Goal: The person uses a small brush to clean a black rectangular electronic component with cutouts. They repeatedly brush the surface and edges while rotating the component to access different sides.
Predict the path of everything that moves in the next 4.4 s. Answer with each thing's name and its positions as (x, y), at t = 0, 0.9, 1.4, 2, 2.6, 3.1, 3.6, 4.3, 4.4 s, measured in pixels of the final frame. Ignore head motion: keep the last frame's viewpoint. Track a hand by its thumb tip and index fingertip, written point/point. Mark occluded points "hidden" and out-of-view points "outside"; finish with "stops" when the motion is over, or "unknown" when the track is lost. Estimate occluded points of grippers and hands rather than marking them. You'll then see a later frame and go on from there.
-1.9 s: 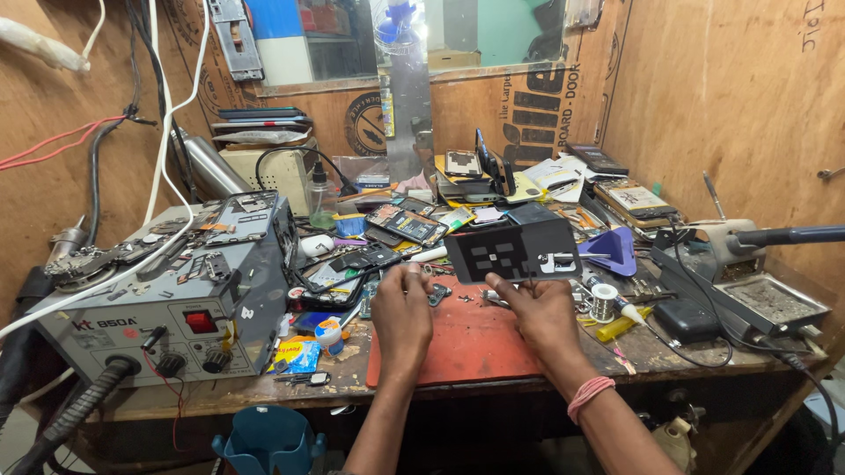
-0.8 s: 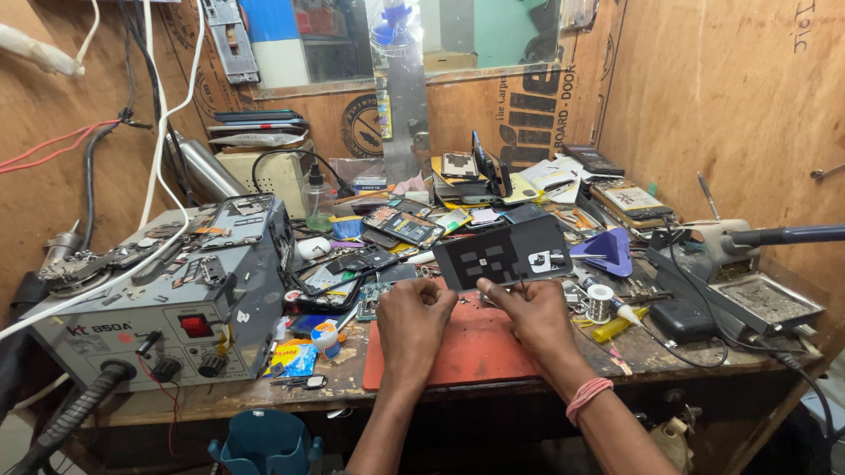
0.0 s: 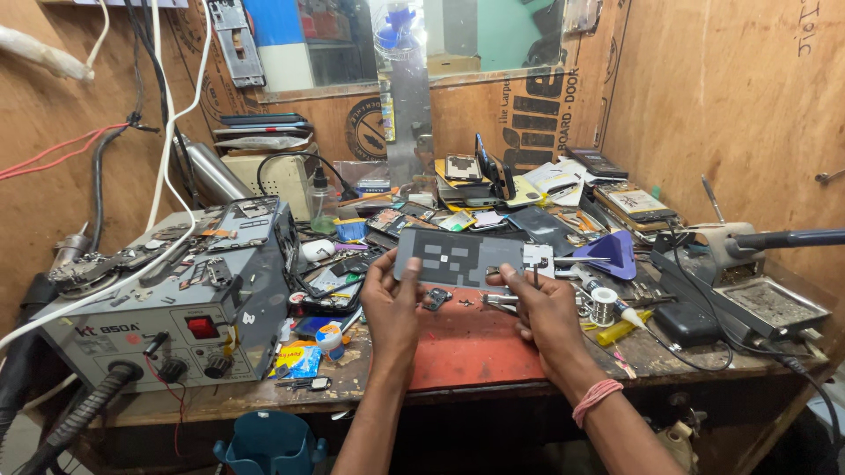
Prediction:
dark gray phone back cover with cutout: (461, 259) (433, 263) (417, 266) (417, 265) (415, 272) (427, 274) (415, 274) stops
left hand: (413, 259)/(409, 252) (443, 271)/(446, 273) (439, 273)/(443, 271) (438, 273)/(446, 272) (447, 280)/(452, 278) (455, 286)/(465, 286) (444, 279)/(452, 277) (457, 283)/(467, 296) (459, 284)/(469, 292)
right hand: (505, 269)/(491, 285) (502, 280)/(494, 287) (501, 289)/(491, 286) (493, 291)/(486, 293) stops

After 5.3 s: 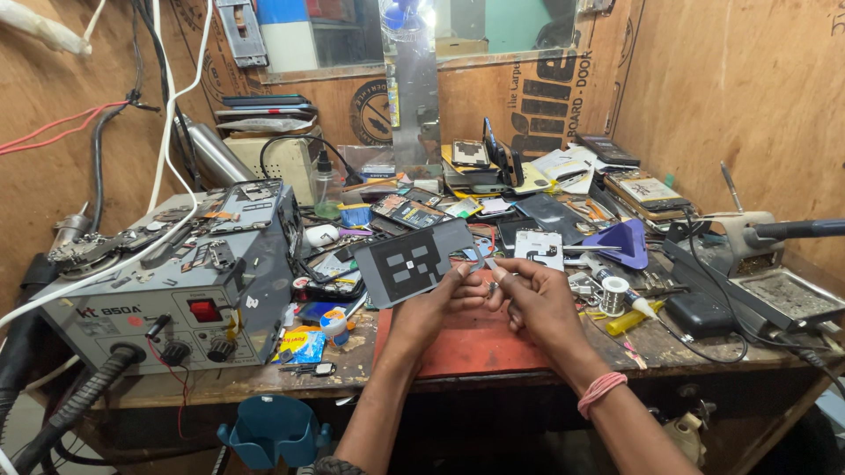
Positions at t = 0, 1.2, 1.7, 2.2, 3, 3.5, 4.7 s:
dark gray phone back cover with cutout: (417, 263) (422, 262) (417, 262) (422, 262) (394, 261) (402, 263) (425, 261)
thin flat metal blade: (492, 265) (485, 269) (481, 269) (485, 269) (502, 274) (481, 307) (481, 307)
slim silver pen-like cleaning tool: (505, 292) (505, 292) (505, 292) (505, 292) (505, 292) (509, 288) (519, 270)
left hand: (460, 268)/(474, 270) (459, 269)/(474, 272) (459, 267)/(474, 272) (461, 268)/(478, 269) (431, 253)/(449, 255) (446, 261)/(451, 264) (452, 266)/(448, 266)
right hand: (500, 272)/(488, 266) (494, 278)/(477, 274) (493, 276)/(477, 278) (497, 278)/(480, 274) (512, 270)/(498, 259) (511, 298)/(507, 281) (496, 267)/(484, 271)

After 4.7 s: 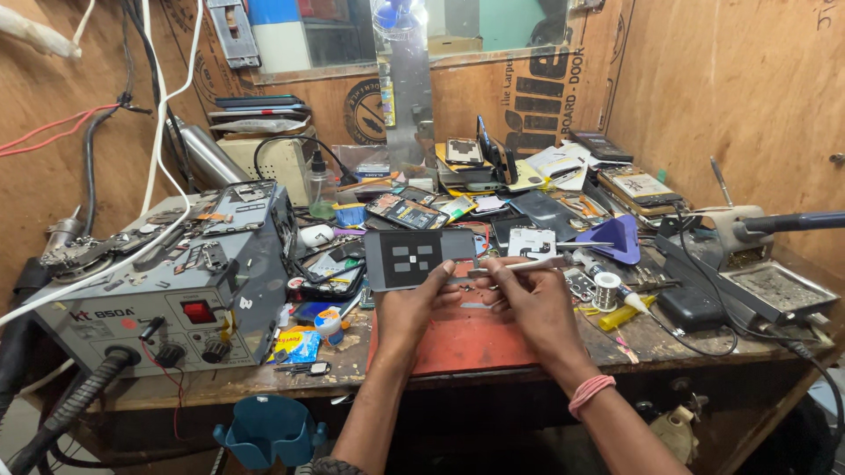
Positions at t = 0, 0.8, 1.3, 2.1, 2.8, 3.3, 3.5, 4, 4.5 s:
dark gray phone back cover with cutout: (421, 259) (435, 260) (436, 259) (437, 261) (404, 255) (428, 260) (432, 256) stops
slim silver pen-like cleaning tool: (515, 267) (506, 277) (510, 275) (511, 274) (491, 277) (507, 272) (513, 265) (514, 272) (513, 272)
left hand: (448, 264)/(444, 263) (453, 269)/(457, 272) (455, 269)/(458, 274) (456, 268)/(459, 269) (429, 255)/(434, 259) (454, 267)/(456, 267) (456, 263)/(459, 267) (457, 266)/(455, 263) (456, 264)/(455, 261)
right hand: (492, 265)/(481, 268) (476, 280)/(469, 286) (481, 279)/(472, 284) (484, 277)/(473, 277) (483, 275)/(495, 273) (480, 276)/(478, 268) (483, 272)/(478, 268) (479, 277)/(473, 270) (479, 278)/(473, 268)

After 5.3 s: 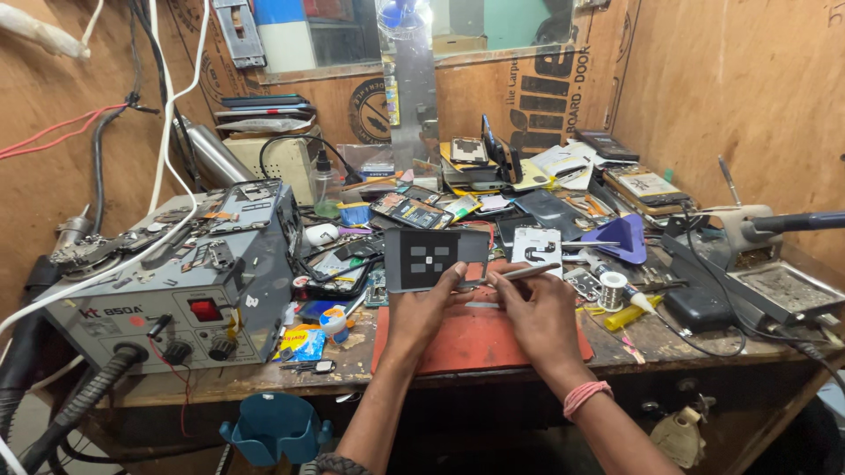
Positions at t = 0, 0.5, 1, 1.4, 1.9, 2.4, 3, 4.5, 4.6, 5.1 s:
slim silver pen-like cleaning tool: (518, 274) (517, 273) (518, 274) (518, 274) (516, 273) (507, 280) (504, 279) (536, 274) stops
right hand: (493, 277)/(496, 272) (484, 280)/(482, 273) (483, 280)/(477, 274) (488, 276)/(486, 259) (488, 277)/(486, 265) (478, 287)/(480, 279) (475, 288)/(479, 284) (502, 267)/(504, 270) (501, 268)/(501, 269) (494, 273)/(491, 271)

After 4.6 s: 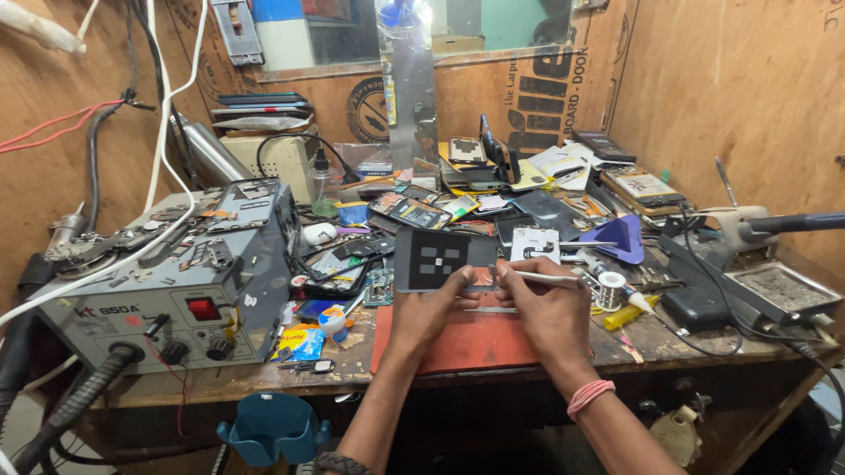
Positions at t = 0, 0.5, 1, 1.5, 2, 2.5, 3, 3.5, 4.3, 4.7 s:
dark gray phone back cover with cutout: (446, 261) (447, 261) (440, 258) (444, 260) (440, 259) (446, 261) (442, 260) (438, 261) (418, 247) (428, 247)
slim silver pen-like cleaning tool: (535, 276) (531, 277) (525, 282) (522, 286) (526, 281) (524, 283) (520, 282) (551, 268) (531, 272) (508, 287)
left hand: (466, 269)/(463, 263) (467, 269)/(464, 261) (460, 262)/(459, 262) (462, 264)/(462, 266) (458, 261)/(458, 264) (463, 266)/(463, 264) (460, 264)/(461, 262) (461, 269)/(459, 271) (446, 263)/(460, 263) (446, 267)/(460, 249)
right hand: (501, 268)/(501, 269) (494, 273)/(491, 271) (493, 276)/(494, 265) (489, 279)/(490, 269) (498, 272)/(498, 263) (486, 278)/(486, 268) (488, 277)/(487, 270) (523, 254)/(521, 261) (509, 266)/(496, 263) (484, 286)/(477, 278)

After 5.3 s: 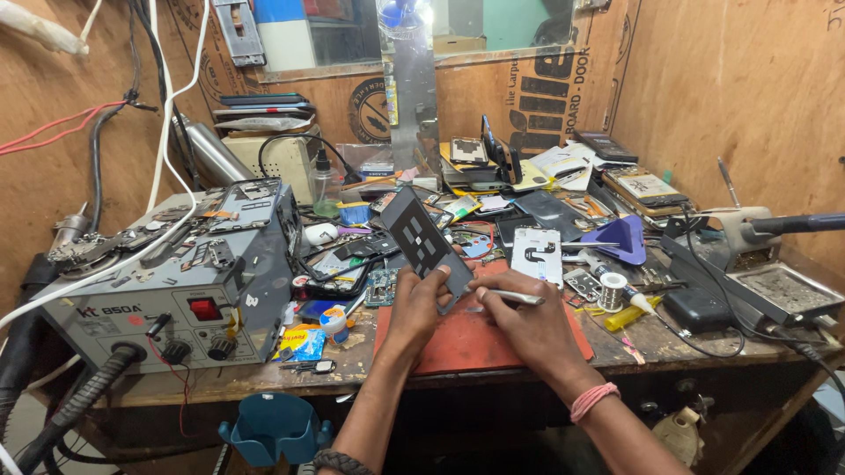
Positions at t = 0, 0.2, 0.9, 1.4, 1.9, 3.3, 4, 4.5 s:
dark gray phone back cover with cutout: (425, 247) (423, 245) (424, 245) (424, 245) (422, 248) (408, 253) (406, 250) (416, 251)
slim silver pen-like cleaning tool: (507, 294) (494, 303) (495, 297) (491, 304) (504, 289) (535, 276) (524, 299) (521, 291)
left hand: (441, 266)/(458, 251) (440, 265)/(458, 251) (439, 265)/(457, 249) (439, 264)/(456, 249) (441, 265)/(457, 250) (431, 265)/(446, 246) (430, 258)/(446, 238) (452, 267)/(459, 245)
right hand: (481, 293)/(472, 285) (471, 303)/(459, 297) (473, 297)/(464, 285) (469, 309)/(459, 299) (482, 286)/(477, 268) (507, 264)/(502, 260) (482, 294)/(478, 274) (491, 281)/(491, 259)

